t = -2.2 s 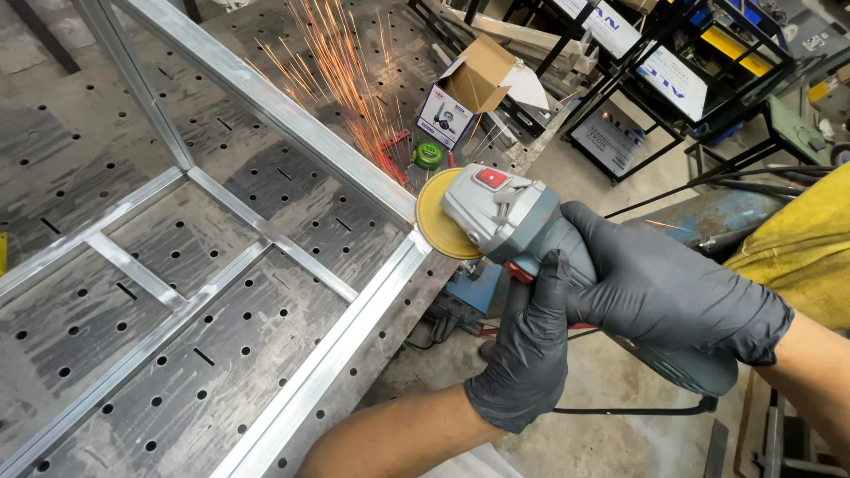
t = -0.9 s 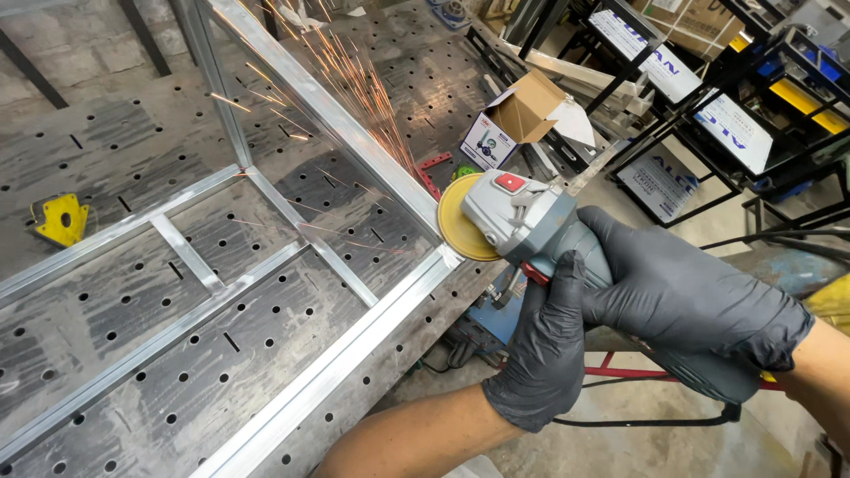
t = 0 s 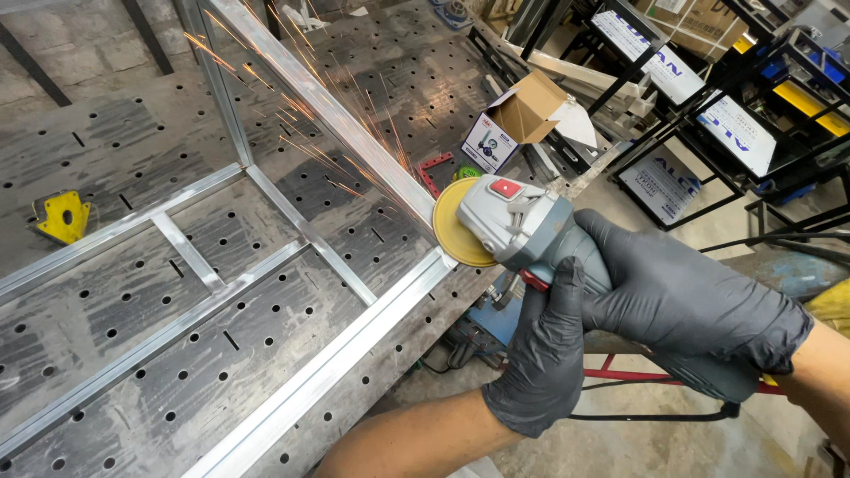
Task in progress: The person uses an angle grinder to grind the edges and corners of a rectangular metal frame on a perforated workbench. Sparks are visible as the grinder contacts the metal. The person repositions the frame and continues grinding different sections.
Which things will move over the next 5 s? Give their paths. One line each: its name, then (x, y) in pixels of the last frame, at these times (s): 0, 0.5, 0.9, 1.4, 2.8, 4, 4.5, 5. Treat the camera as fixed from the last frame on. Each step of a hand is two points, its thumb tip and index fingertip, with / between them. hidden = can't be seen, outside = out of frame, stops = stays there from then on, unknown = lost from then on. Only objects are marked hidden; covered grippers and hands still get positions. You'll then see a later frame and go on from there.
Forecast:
gray angle grinder with yellow disc: (555, 243) (564, 249) (581, 240) (567, 232) (562, 235) (560, 235) (602, 254) (649, 333)
left hand: (567, 266)/(568, 236) (578, 272)/(569, 242) (589, 260)/(586, 230) (572, 255)/(575, 223) (567, 257)/(568, 226) (562, 254)/(561, 222) (619, 279)/(617, 240) (654, 368)/(670, 317)
right hand: (554, 305)/(562, 246) (563, 308)/(577, 264) (575, 292)/(576, 245) (557, 285)/(554, 216) (554, 296)/(562, 246) (553, 293)/(561, 235) (592, 313)/(594, 225) (640, 385)/(661, 319)

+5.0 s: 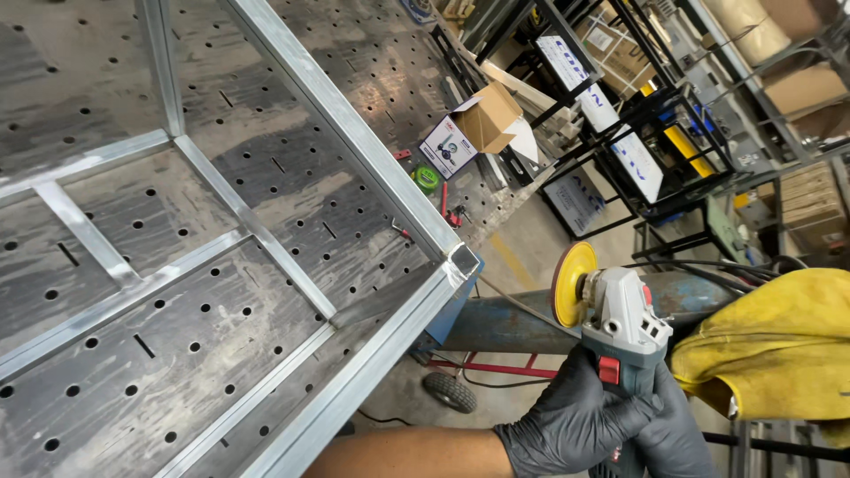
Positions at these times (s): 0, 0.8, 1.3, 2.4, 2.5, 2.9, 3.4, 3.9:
gray angle grinder with yellow disc: (624, 353) (597, 326) (575, 296) (582, 297) (576, 300) (571, 302) (570, 275) (585, 311)
left hand: (657, 396)/(656, 343) (613, 371)/(609, 299) (589, 339)/(580, 294) (594, 345)/(597, 305) (594, 343)/(597, 303) (577, 342)/(573, 303) (577, 314)/(580, 289) (569, 331)/(565, 293)
right hand: (604, 397)/(619, 336) (585, 389)/(588, 315) (564, 361)/(562, 296) (567, 356)/(571, 279) (560, 361)/(566, 279) (550, 361)/(563, 282) (564, 346)/(570, 264) (577, 380)/(571, 291)

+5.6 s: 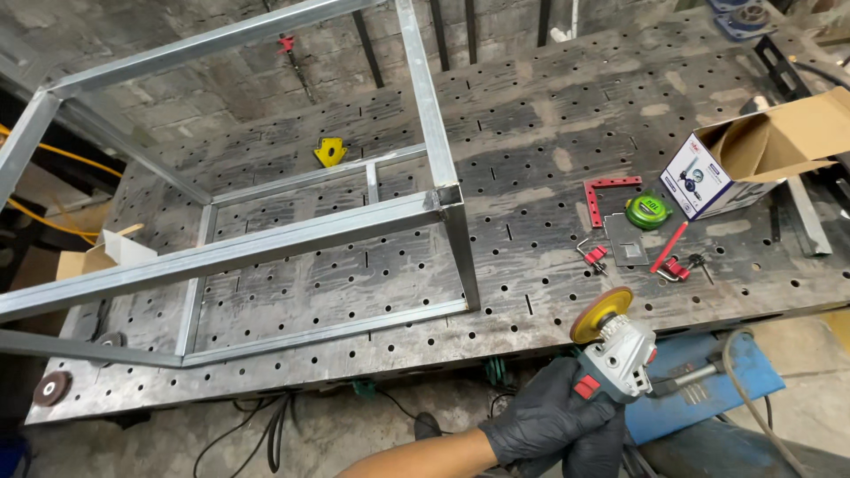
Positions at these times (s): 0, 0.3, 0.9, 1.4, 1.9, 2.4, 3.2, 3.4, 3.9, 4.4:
gray angle grinder with yellow disc: (608, 374) (611, 378) (547, 354) (542, 360) (494, 307) (562, 315) (477, 278) (474, 273) (468, 267) (474, 272)
left hand: (610, 410)/(590, 388) (615, 410)/(597, 390) (547, 387)/(569, 361) (479, 373)/(500, 339) (501, 352)/(480, 301) (536, 387)/(514, 335) (504, 330)/(488, 291) (502, 322)/(486, 286) (497, 310)/(479, 274) (499, 319)/(482, 283)

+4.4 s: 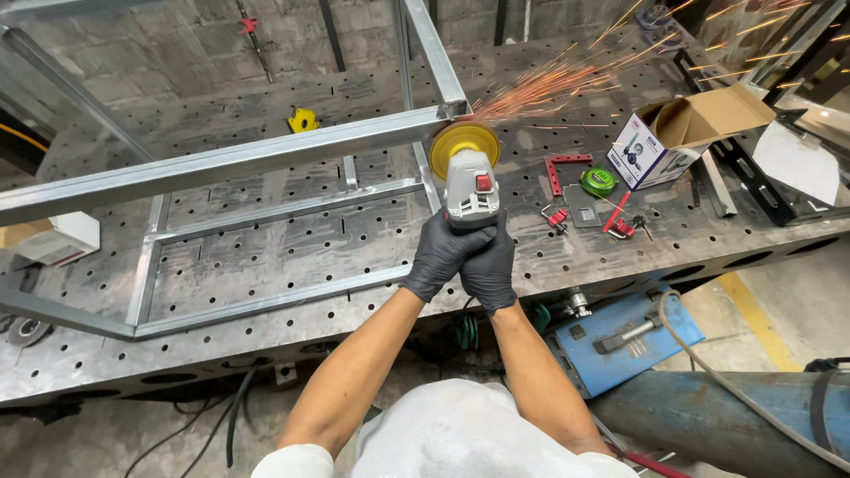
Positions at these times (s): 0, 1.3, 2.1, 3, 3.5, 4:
right hand: (462, 240)/(475, 216) (467, 222)/(478, 206) (474, 218)/(477, 205) (470, 223)/(480, 209) (477, 216)/(483, 197) (483, 222)/(488, 201)

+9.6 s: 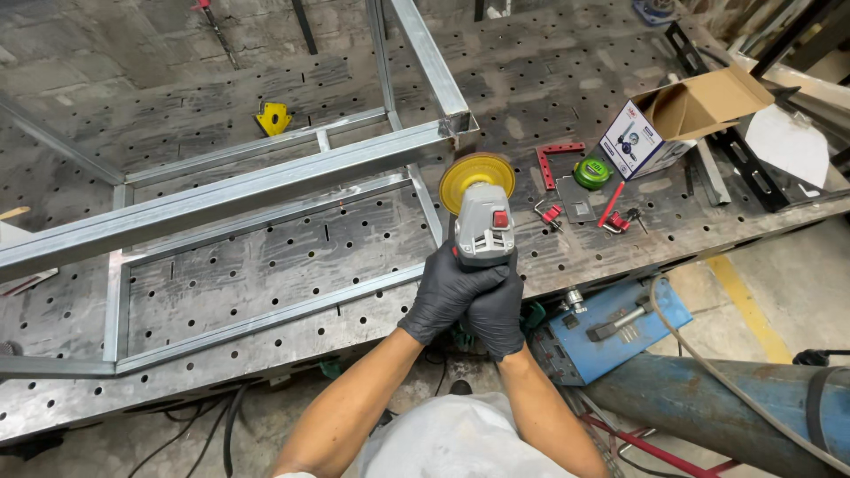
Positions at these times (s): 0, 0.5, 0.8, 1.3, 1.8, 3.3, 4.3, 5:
left hand: (508, 271)/(484, 243) (505, 267)/(482, 237) (504, 268)/(480, 238) (504, 263)/(479, 233) (507, 260)/(484, 229) (510, 259)/(486, 229) (512, 257)/(490, 226) (516, 261)/(494, 232)

